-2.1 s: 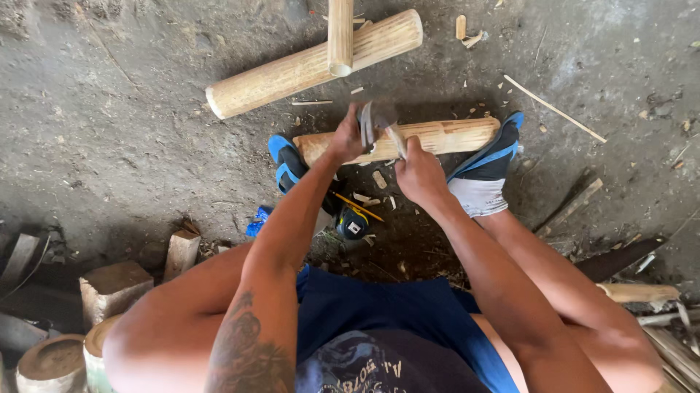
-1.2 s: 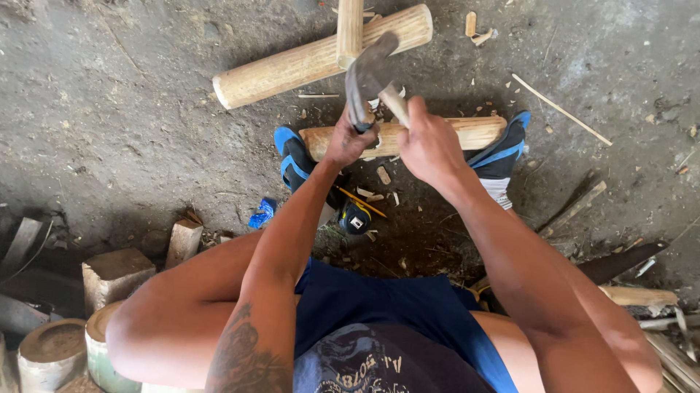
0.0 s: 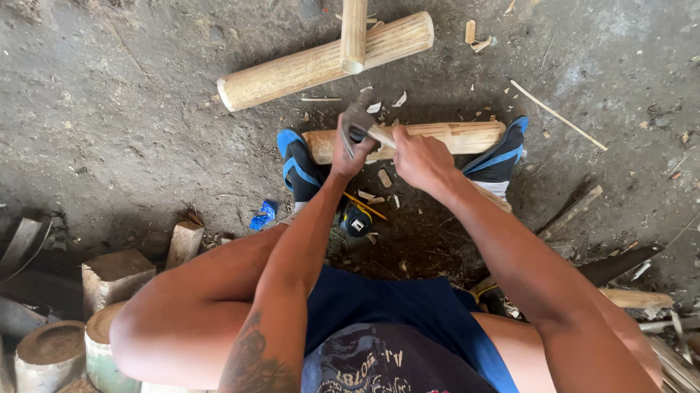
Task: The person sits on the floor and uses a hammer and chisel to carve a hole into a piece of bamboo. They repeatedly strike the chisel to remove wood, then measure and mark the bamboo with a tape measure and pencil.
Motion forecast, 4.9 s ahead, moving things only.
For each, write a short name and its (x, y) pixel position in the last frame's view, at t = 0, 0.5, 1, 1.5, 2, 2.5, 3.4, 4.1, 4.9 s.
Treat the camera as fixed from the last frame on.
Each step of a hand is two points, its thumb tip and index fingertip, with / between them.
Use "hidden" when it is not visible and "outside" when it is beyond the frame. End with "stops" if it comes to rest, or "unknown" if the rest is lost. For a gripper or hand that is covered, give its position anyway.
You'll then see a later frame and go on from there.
claw hammer with wooden handle: (376, 132) (388, 138) (428, 122) (426, 78) (425, 23) (430, 112) (404, 115) (419, 134) (427, 122)
chisel with dark wrapped handle: (357, 133) (368, 139) (375, 103) (365, 99) (371, 109) (363, 112) (377, 121) (361, 117) (382, 120)
left hand: (373, 138)/(362, 113) (376, 148)/(358, 122) (378, 89)/(366, 74) (386, 104)/(373, 89) (391, 110)/(380, 100) (377, 110)/(367, 96) (395, 129)/(391, 119) (379, 116)/(365, 105) (407, 130)/(400, 111)
right hand: (401, 155)/(403, 134) (405, 161)/(412, 147) (434, 149)/(438, 143) (436, 115)/(441, 105) (432, 77)/(439, 60) (439, 140)/(446, 131) (418, 147)/(428, 131) (428, 160)/(439, 148) (433, 155)/(441, 141)

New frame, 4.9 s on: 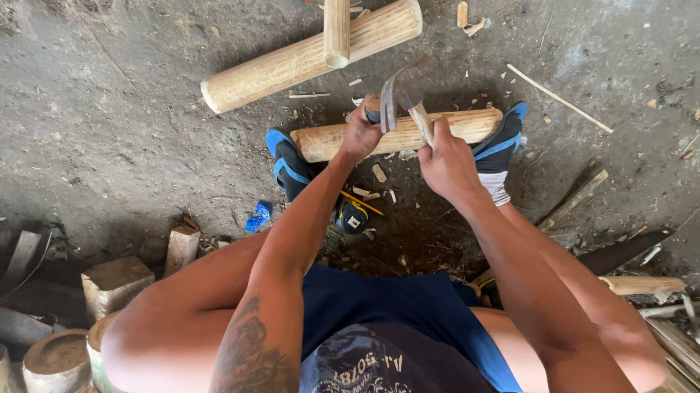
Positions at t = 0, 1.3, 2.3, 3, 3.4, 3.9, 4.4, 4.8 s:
claw hammer with wooden handle: (418, 114) (413, 125) (419, 123) (398, 114) (400, 125) (393, 106) (377, 128) (392, 139)
chisel with dark wrapped handle: (373, 112) (353, 107) (382, 114) (365, 123) (338, 111) (343, 111) (359, 130) (352, 128)
left hand: (399, 122)/(391, 102) (372, 109)/(358, 99) (403, 132)/(395, 104) (383, 138)/(382, 120) (352, 104)/(345, 99) (364, 113)/(354, 105) (373, 129)/(360, 103) (374, 138)/(360, 125)
right hand: (425, 147)/(433, 133) (419, 158)/(430, 144) (424, 154)/(434, 143) (408, 144)/(418, 130) (410, 154)/(417, 142) (405, 138)/(410, 124) (398, 148)/(404, 127) (407, 162)/(415, 145)

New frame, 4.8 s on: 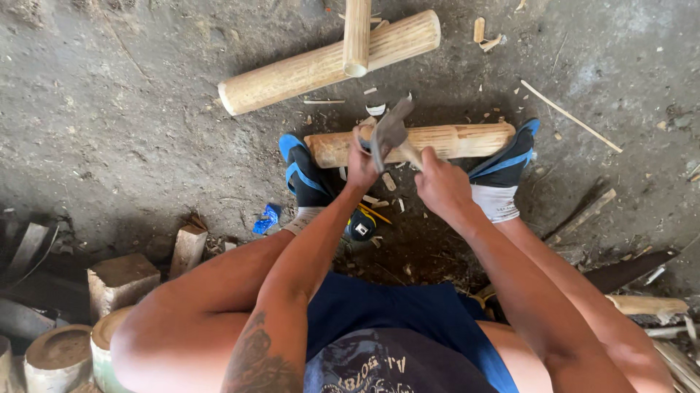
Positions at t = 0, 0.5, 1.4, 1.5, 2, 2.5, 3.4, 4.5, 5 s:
claw hammer with wooden handle: (406, 150) (442, 174) (400, 210) (392, 212) (387, 197) (392, 213) (387, 189) (388, 196) (393, 162)
chisel with dark wrapped handle: (366, 136) (396, 164) (378, 184) (370, 184) (368, 186) (366, 189) hidden (358, 174) (366, 181)
left hand: (387, 147)/(374, 134) (398, 173)/(409, 157) (367, 201)/(390, 172) (365, 201)/(389, 172) (368, 190)/(384, 165) (354, 202)/(383, 175) (392, 178)/(391, 149) (356, 184)/(375, 162) (373, 165)/(381, 141)
right hand: (419, 172)/(428, 156) (431, 185)/(443, 180) (395, 223)/(404, 213) (390, 220)/(405, 214) (385, 203)/(400, 198) (391, 223)/(404, 211) (383, 197)/(394, 188) (386, 210)/(401, 208) (393, 173)/(402, 171)

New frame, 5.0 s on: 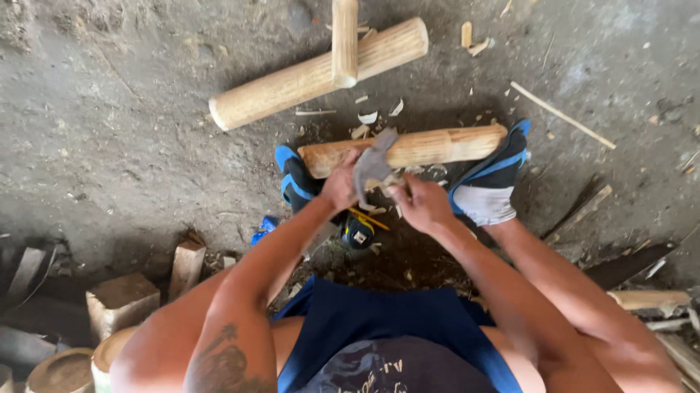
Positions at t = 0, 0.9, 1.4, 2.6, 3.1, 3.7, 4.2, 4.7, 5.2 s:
claw hammer with wooden handle: (390, 179) (416, 229) (401, 233) (421, 227) (422, 231) (421, 223) (428, 227) (423, 223) (410, 204)
chisel with dark wrapped handle: (364, 197) (378, 207) (376, 199) (394, 191) (394, 195) (406, 189) (403, 191) (398, 192) (384, 178)
left hand: (371, 181)/(377, 159) (373, 199)/(396, 201) (373, 216)/(396, 193) (388, 206)/(407, 184) (385, 206)/(405, 183) (389, 209)/(412, 192) (394, 208)/(420, 187) (392, 204)/(417, 184) (380, 192)/(400, 174)
right hand: (391, 190)/(400, 187) (413, 240)/(426, 231) (398, 245)/(420, 242) (416, 235)/(429, 225) (414, 235)/(428, 230) (417, 228)/(427, 218) (423, 234)/(434, 231) (418, 232)/(427, 228) (408, 216)/(415, 209)

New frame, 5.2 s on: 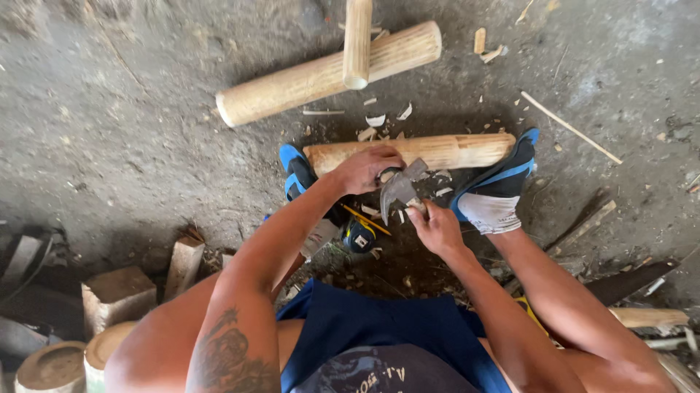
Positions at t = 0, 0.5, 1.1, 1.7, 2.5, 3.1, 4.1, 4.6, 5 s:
claw hammer with wooden handle: (413, 202) (400, 233) (395, 230) (388, 231) (392, 191) (428, 215) (410, 187) (424, 170) (425, 172)
chisel with dark wrapped handle: (388, 175) (366, 197) (366, 188) (367, 187) (383, 190) (395, 192) (377, 160) (377, 118) (364, 125)
left hand: (384, 189)/(405, 172) (356, 186)/(379, 184) (356, 194)/(380, 178) (362, 194)/(382, 176) (380, 189)/(381, 174) (391, 179)/(409, 175) (372, 170)/(383, 142) (367, 135)/(371, 109) (347, 107)/(350, 82)
right hand: (411, 214)/(418, 207) (399, 244)/(412, 234) (391, 242)/(411, 239) (381, 232)/(402, 229) (389, 200)/(399, 195) (422, 224)/(433, 223) (403, 191)/(413, 190) (420, 176)/(428, 186) (419, 180)/(428, 184)

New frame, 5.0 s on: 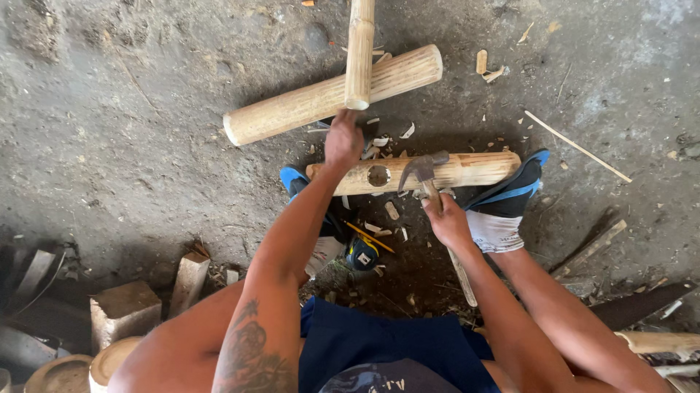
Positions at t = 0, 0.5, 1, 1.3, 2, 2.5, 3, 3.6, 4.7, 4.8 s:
claw hammer with wooden handle: (431, 192) (431, 192) (449, 201) (461, 219) (506, 206) (472, 210) (452, 207) (422, 217) (428, 219) (434, 220)
chisel with dark wrapped handle: (369, 147) (362, 128) stops
thin bamboo pole: (361, 38) (349, 24) (435, 119) (432, 146) (409, 183) (406, 201) (448, 216) (382, 33) (413, 25) (413, 25)
left hand: (354, 128)/(357, 105) (346, 89)/(318, 73) (437, 236)/(416, 182) (446, 189)/(425, 147) (400, 197)/(401, 162) (407, 204)/(403, 162) (475, 204)/(465, 166) (384, 112)/(409, 111) (383, 175)/(405, 144) (394, 179)/(408, 143)
right hand: (425, 201)/(434, 204) (421, 203)/(427, 202) (437, 199)/(436, 188) (445, 229)/(446, 213) (487, 218)/(494, 216) (494, 237)/(505, 217) (446, 213)/(459, 211) (425, 228)/(433, 220) (431, 229)/(433, 225) (445, 223)/(445, 219)

